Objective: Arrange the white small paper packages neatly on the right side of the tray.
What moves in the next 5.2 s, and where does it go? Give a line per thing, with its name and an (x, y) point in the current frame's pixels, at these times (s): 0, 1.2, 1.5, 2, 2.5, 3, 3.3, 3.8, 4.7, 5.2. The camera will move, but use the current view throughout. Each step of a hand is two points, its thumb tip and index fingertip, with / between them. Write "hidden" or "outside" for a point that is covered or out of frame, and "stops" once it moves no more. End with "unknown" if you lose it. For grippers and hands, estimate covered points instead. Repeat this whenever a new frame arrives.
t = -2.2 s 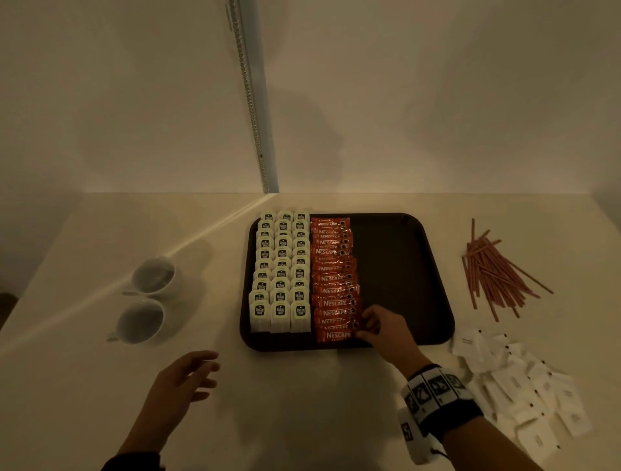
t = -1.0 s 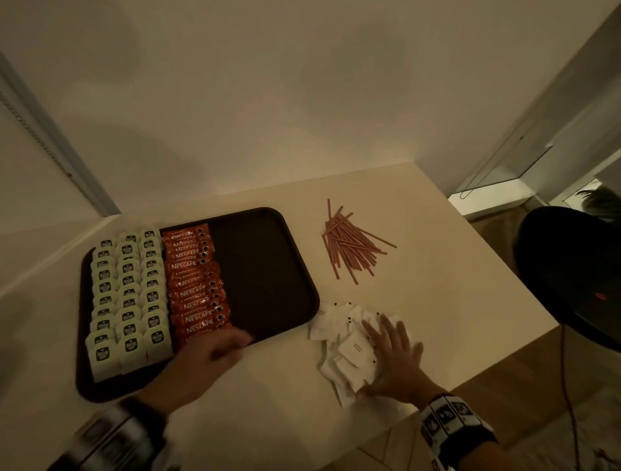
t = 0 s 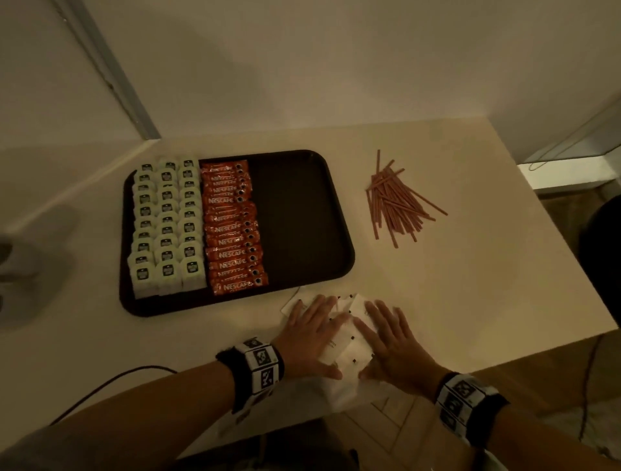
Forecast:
pile of white sugar packets: (344, 342) (237, 359) (252, 356) (257, 361) (257, 347) stops
handful of white sugar packets: hidden hidden hidden (222, 327) (219, 314) (204, 247) (164, 204) (157, 187) (150, 162) (146, 141)
left hand: (343, 374)/(347, 310) (188, 371)/(190, 341) (233, 391)/(219, 325) (229, 394)/(217, 333) (205, 382)/(198, 311) (214, 264)/(217, 240) (165, 186)/(199, 181) (144, 151)/(179, 151) (183, 163)/(179, 145) (173, 141)/(167, 118)
right hand: (355, 371)/(358, 318) (216, 354)/(239, 298) (232, 328)/(259, 297) (222, 331)/(237, 314) (235, 313)/(234, 293) (204, 238)/(199, 211) (154, 191)/(151, 162) (163, 227)/(127, 138) (200, 152)/(187, 145) (213, 161)/(210, 148)

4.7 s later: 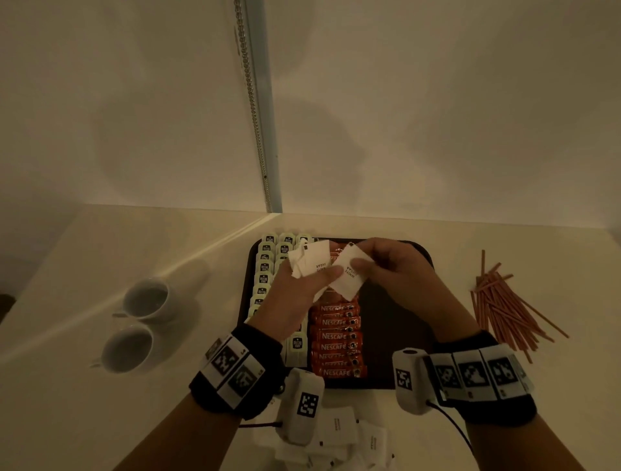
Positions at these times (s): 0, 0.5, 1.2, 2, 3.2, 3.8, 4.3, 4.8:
handful of white sugar packets: (310, 259) (311, 242) (292, 259) (291, 255) (308, 231) (280, 262) (288, 264) (299, 241)
white sugar packet: (350, 270) (346, 257) (378, 248) (366, 245) (368, 229) stops
white sugar packet: hidden hidden hidden hidden (336, 241) (395, 245) (389, 244) (389, 241)
left hand: (338, 266)/(335, 248) (333, 245)/(331, 225) (299, 257)/(305, 245) (296, 257)/(295, 244) (327, 233)/(323, 219) (296, 258)/(301, 253) (286, 259)/(300, 249) (300, 239)/(301, 228)
right hand: (357, 260)/(346, 251) (359, 264)/(356, 251) (387, 253)/(387, 250) (378, 245)/(382, 245) (344, 243)/(338, 239) (404, 245)/(406, 240) (400, 241)/(401, 237) (345, 221)/(343, 221)

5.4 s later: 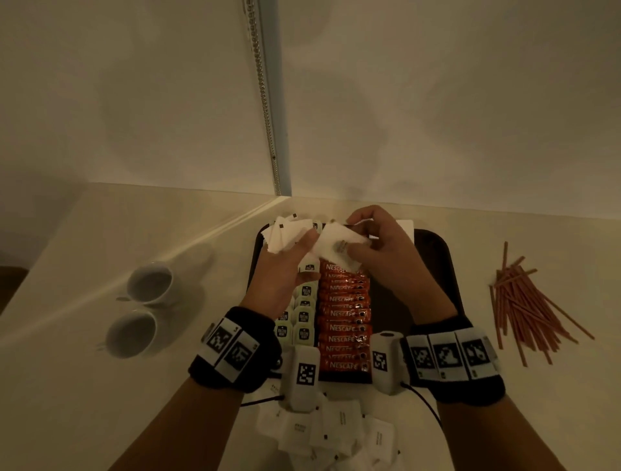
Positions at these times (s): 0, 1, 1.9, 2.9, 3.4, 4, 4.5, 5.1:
handful of white sugar packets: (287, 234) (292, 254) (291, 251) (299, 230) (302, 243) (303, 244) (309, 234) (290, 231)
white sugar packet: (340, 246) (397, 236) (382, 238) (387, 224) stops
white sugar packet: hidden hidden hidden (337, 239) (405, 240) (401, 241) (405, 233) (405, 233)
left hand: (313, 230)/(310, 219) (295, 250)/(304, 240) (291, 245)/(293, 232) (326, 232)/(318, 221) (305, 244)/(314, 233) (297, 239)/(306, 233) (315, 234)/(317, 225) (310, 227)/(309, 222)
right hand: (344, 244)/(349, 222) (407, 244)/(408, 239) (393, 245)/(397, 245) (346, 249)/(343, 243) (412, 246)/(409, 240) (410, 242)/(416, 243) (349, 229)/(346, 232) (345, 247)/(343, 242)

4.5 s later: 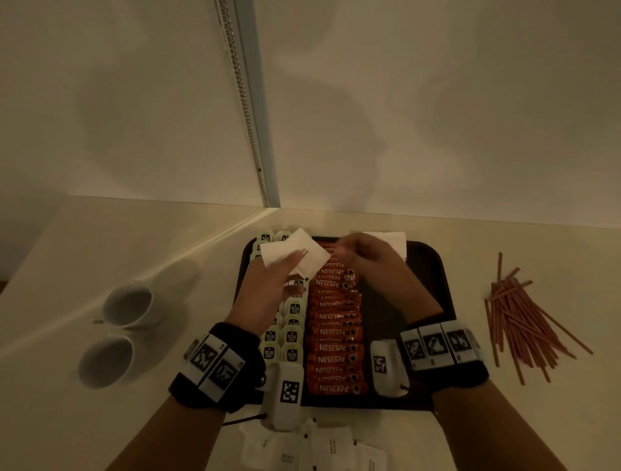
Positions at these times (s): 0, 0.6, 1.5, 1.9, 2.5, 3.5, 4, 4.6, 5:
pile of white sugar packets: (318, 449) (318, 449) (318, 449) (318, 449) (318, 449) (318, 449) (318, 449) (318, 449) (299, 470)
handful of white sugar packets: (294, 253) (273, 251) (276, 266) hidden hidden hidden hidden hidden hidden
white sugar packet: hidden (319, 255) (370, 259) stops
white sugar packet: hidden hidden hidden (292, 256) (325, 250) (393, 260) (393, 259) (395, 249) (395, 249)
left hand: (300, 253)/(302, 244) (293, 246)/(294, 240) (259, 243)/(290, 248) (296, 257)/(295, 247) (321, 246)/(322, 240) (197, 368)/(209, 363) (186, 370)/(202, 365) (164, 431)/(179, 429) outside/(155, 470)
right hand: (336, 247)/(333, 249) (332, 267)/(330, 261) (384, 264)/(389, 262) (352, 244)/(351, 249) (338, 260)/(331, 254) (405, 265)/(409, 262) (398, 258)/(409, 258) outside/(316, 428) (291, 469)/(312, 410)

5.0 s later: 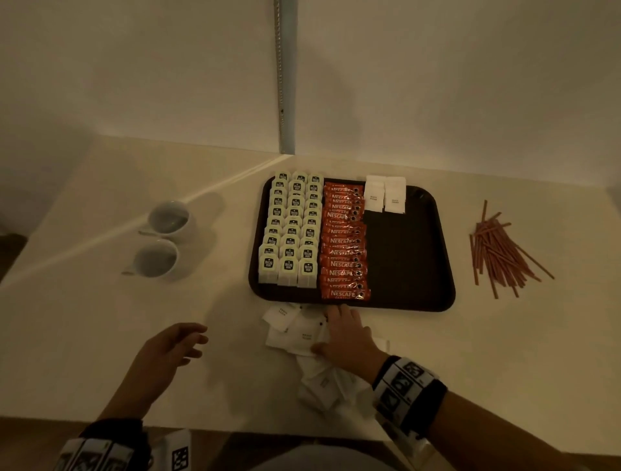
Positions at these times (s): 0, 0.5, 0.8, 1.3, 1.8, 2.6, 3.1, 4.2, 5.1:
pile of white sugar packets: (312, 357) (316, 366) (333, 352) stops
handful of white sugar packets: hidden (312, 332) (317, 322) (349, 246) (337, 200) (335, 194) (324, 183) (323, 186) (302, 186)
white sugar packet: hidden hidden hidden hidden hidden hidden (347, 188) (383, 153) (376, 204)
left hand: (194, 334)/(206, 332) (188, 335)/(201, 333) (209, 320)/(221, 318) (348, 245)/(349, 237) (337, 180)/(344, 173) (334, 185)/(347, 178) (333, 177)/(340, 165) (335, 181)/(331, 173) (298, 179)/(308, 166)
right hand: (310, 346)/(325, 309) (316, 343)/(318, 316) (327, 329)/(322, 308) (355, 239)/(346, 225) (344, 170)/(336, 176) (342, 184)/(346, 167) (352, 185)/(358, 176) (391, 165)/(390, 162) (385, 206)/(391, 206)

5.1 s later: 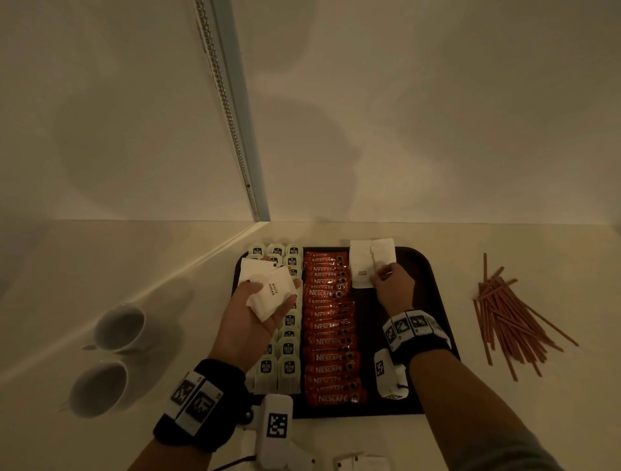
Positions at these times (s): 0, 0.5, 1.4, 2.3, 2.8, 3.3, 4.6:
handful of white sugar packets: (268, 286) (278, 267) (297, 273) (289, 276) (277, 262) (287, 270) (276, 284)
white sugar packet: hidden (297, 271) (349, 242) (385, 273) (384, 267) stops
white sugar packet: hidden hidden hidden hidden (311, 264) (324, 262) (363, 281)
left hand: (263, 279)/(274, 261) (287, 266)/(287, 252) (302, 271)/(305, 255) (285, 275)/(295, 263) (300, 265)/(296, 248) (316, 275)/(309, 254) (270, 278)/(280, 268)
right hand: (374, 276)/(380, 273) (304, 270)/(309, 269) (361, 246)/(359, 240) (395, 275)/(402, 273) (314, 267)/(312, 258) (320, 242)/(317, 239) (377, 278)/(381, 275)

